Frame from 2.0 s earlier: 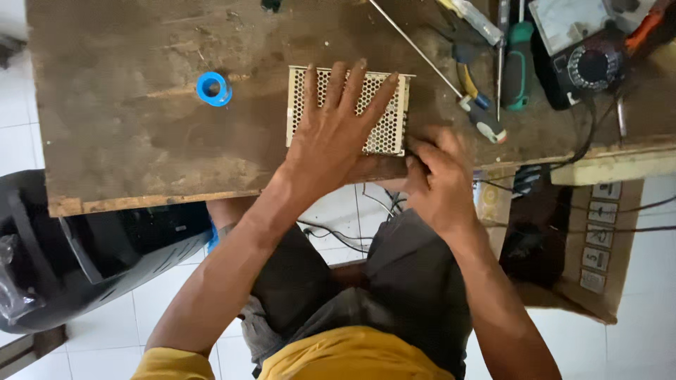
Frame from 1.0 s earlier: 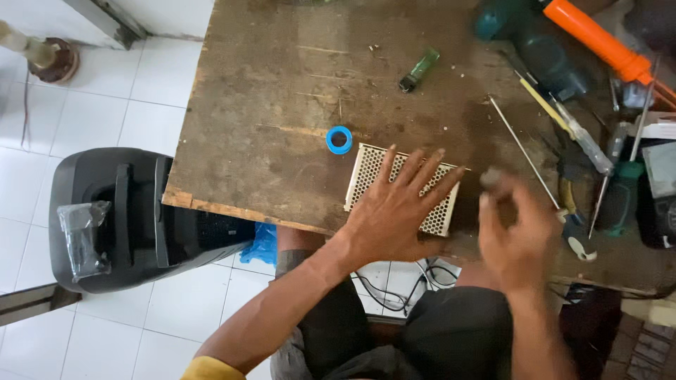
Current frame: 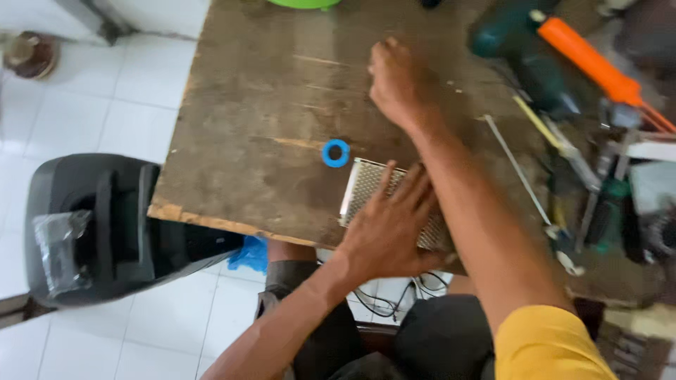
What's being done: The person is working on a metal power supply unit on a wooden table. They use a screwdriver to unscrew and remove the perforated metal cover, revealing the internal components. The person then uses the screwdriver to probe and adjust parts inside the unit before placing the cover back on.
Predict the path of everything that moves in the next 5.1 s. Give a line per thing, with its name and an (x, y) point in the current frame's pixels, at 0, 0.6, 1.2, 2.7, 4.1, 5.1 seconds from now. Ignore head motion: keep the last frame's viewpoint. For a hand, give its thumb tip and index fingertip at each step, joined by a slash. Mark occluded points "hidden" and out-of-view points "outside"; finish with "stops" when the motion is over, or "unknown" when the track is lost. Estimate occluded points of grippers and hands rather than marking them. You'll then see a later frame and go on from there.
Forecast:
long screwdriver with black and white handle: (537, 203) (537, 203) (529, 186) (615, 177) (413, 273) (586, 320)
small metal screw: (410, 82) (457, 110) hidden hidden hidden hidden
left hand: (448, 260)/(443, 182) (429, 203)/(437, 161) (405, 158)/(412, 136) (473, 216)/(470, 213) (461, 177)/(440, 176) (466, 181)/(467, 178)
right hand: (377, 68)/(379, 71) (459, 118)/(458, 115) (523, 199)/(533, 191) (647, 182)/(639, 188) (430, 250)/(459, 230) (580, 261)/(557, 242)

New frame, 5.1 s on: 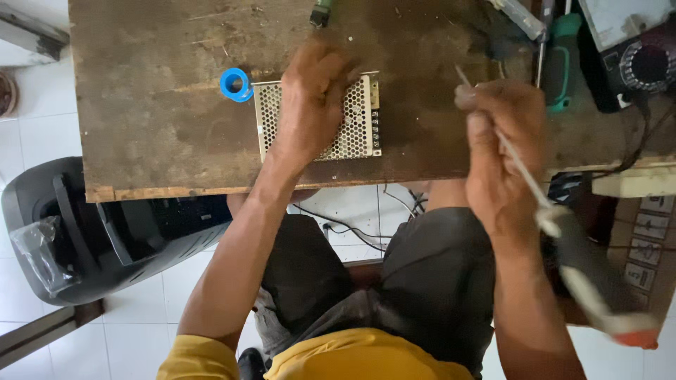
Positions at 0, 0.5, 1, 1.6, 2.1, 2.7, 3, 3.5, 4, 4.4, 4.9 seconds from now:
long screwdriver with black and white handle: (533, 188) (529, 191) (522, 179) (522, 152) (524, 161) (518, 172) (488, 155) (483, 149) (448, 106) (496, 131) (508, 164)
left hand: (355, 67)/(358, 64) (341, 74)/(359, 70) (354, 131)/(361, 120) (363, 160)/(359, 107) (363, 150)/(354, 108) (343, 137)/(346, 133) (352, 142)/(339, 141) (350, 138)/(339, 140) (349, 138)/(339, 132) (376, 177)/(361, 85) (376, 163)/(361, 84)
right hand: (478, 113)/(459, 102) (458, 160)/(437, 158) (459, 153)/(442, 162) (446, 139)/(429, 148) (454, 144)/(441, 148) (440, 156)/(442, 145) (398, 141)/(399, 140) (394, 140)/(394, 139) (352, 122)/(361, 135) (414, 130)/(418, 130) (405, 156)/(409, 155)

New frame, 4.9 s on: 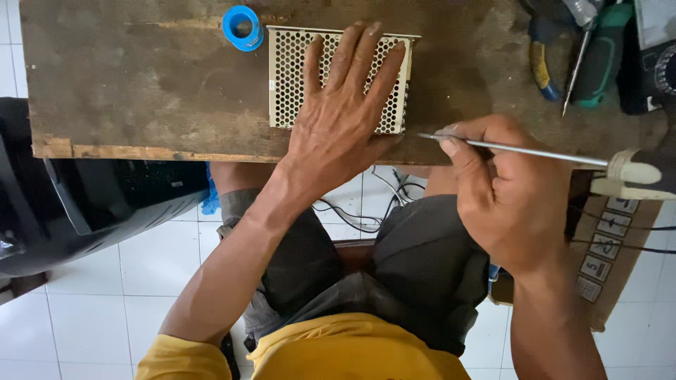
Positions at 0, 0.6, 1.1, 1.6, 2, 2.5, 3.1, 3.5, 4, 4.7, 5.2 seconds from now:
long screwdriver with black and white handle: (576, 158) (532, 221) (538, 174) (548, 145) (546, 90) (536, 104) (544, 136) (561, 115) (622, 118) (547, 40) outside
left hand: (396, 143)/(401, 49) (395, 142)/(401, 48) (398, 144)/(402, 45) (427, 132)/(416, 132) (415, 116)/(407, 130) (426, 133)/(426, 133) (426, 141)/(427, 121) (392, 139)/(418, 124) (402, 118)/(401, 126) (380, 7)/(388, 11) (367, 37)/outside
right hand: (452, 139)/(454, 138) (441, 162)/(438, 155) (434, 140)/(448, 139) (433, 118)/(458, 154) (434, 112)/(444, 90) (450, 116)/(464, 125) (449, 120)/(463, 136) (460, 89)/(504, 153) (491, 103)/(495, 130) (530, 30)/(535, 85) (419, 76)/outside

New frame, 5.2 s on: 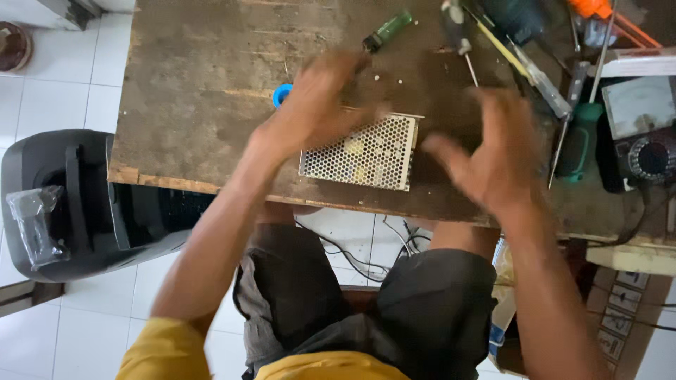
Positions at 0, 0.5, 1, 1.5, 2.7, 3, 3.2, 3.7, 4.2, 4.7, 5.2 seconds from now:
perforated metal power supply unit: (359, 149) (353, 140) (359, 141) (365, 138) (374, 131) (379, 126) (383, 121) (390, 117) (382, 112) (379, 117) (383, 109)
left hand: (382, 111)/(373, 66) (357, 193)/(348, 103) (383, 200)/(387, 101) (402, 201)/(386, 105) (405, 161)/(386, 72) (424, 115)/(408, 88) (426, 103)/(361, 102) (413, 128)/(423, 115) (350, 109)/(357, 115) (354, 131)/(341, 137) (361, 126)/(375, 106)
right hand: (424, 143)/(469, 89) (375, 191)/(405, 104) (390, 202)/(433, 118) (412, 189)/(422, 183) (415, 186)/(443, 138) (401, 146)/(445, 94) (404, 138)/(439, 101) (423, 133)/(442, 104) (431, 107)/(439, 98) (427, 116)/(437, 101) (426, 111)/(437, 95)

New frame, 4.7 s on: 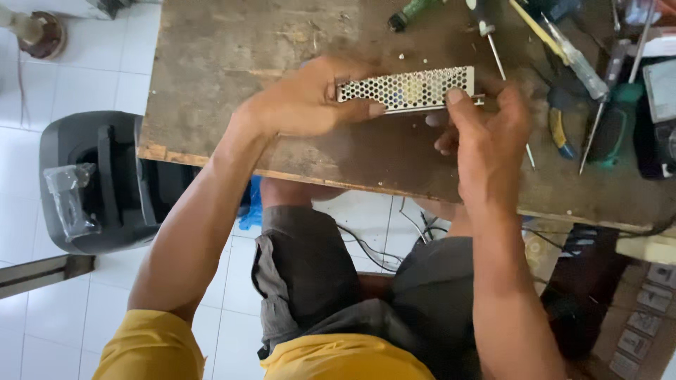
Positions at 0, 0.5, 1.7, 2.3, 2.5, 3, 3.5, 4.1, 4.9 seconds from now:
perforated metal power supply unit: (406, 92) (407, 87) (407, 129) (398, 138) (394, 137) (394, 139) (391, 138) (384, 141) (386, 153)
long screwdriver with black and white handle: (501, 68) (501, 68) (501, 68) (501, 68) (501, 68) (509, 89) (572, 145) (553, 219) (491, 149)
left hand: (379, 107)/(366, 113) (387, 101)/(401, 84) (438, 149)/(435, 94) (410, 194)/(448, 106) (404, 191)/(447, 102) (434, 195)/(442, 107) (439, 194)/(449, 110) (419, 202)/(431, 105) (402, 208)/(427, 128)
right hand: (454, 93)/(465, 79) (454, 88)/(465, 73) (442, 155)/(473, 118) (443, 180)/(466, 160) (468, 176)/(477, 159) (518, 140)/(516, 119) (512, 166)/(516, 159) (550, 190)/(550, 177) (461, 150)/(444, 132)

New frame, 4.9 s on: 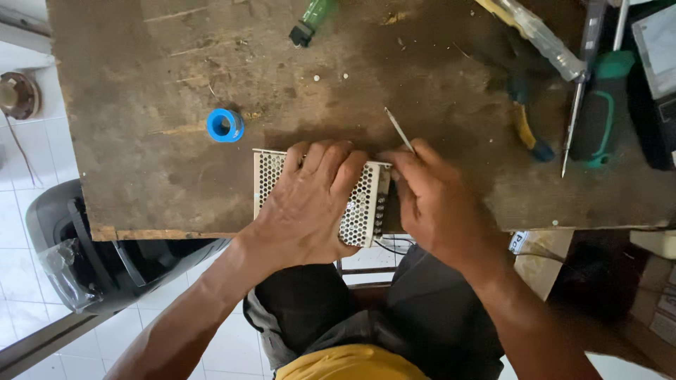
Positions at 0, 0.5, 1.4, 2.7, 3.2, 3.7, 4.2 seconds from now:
long screwdriver with black and white handle: (433, 177) (551, 258) (530, 256) (526, 283) (555, 284) (535, 245) (509, 275)
left hand: (358, 245)/(361, 157) (371, 239)/(358, 156) (375, 239)/(362, 151) (369, 239)/(363, 138) (367, 239)/(368, 147) (376, 236)/(363, 144) (375, 231)/(364, 138)
right hand: (404, 178)/(380, 158) (435, 223)/(431, 208) (417, 228)/(409, 229) (422, 242)/(429, 242) (427, 225)/(416, 222) (416, 221)/(411, 216) (425, 231)/(422, 228)

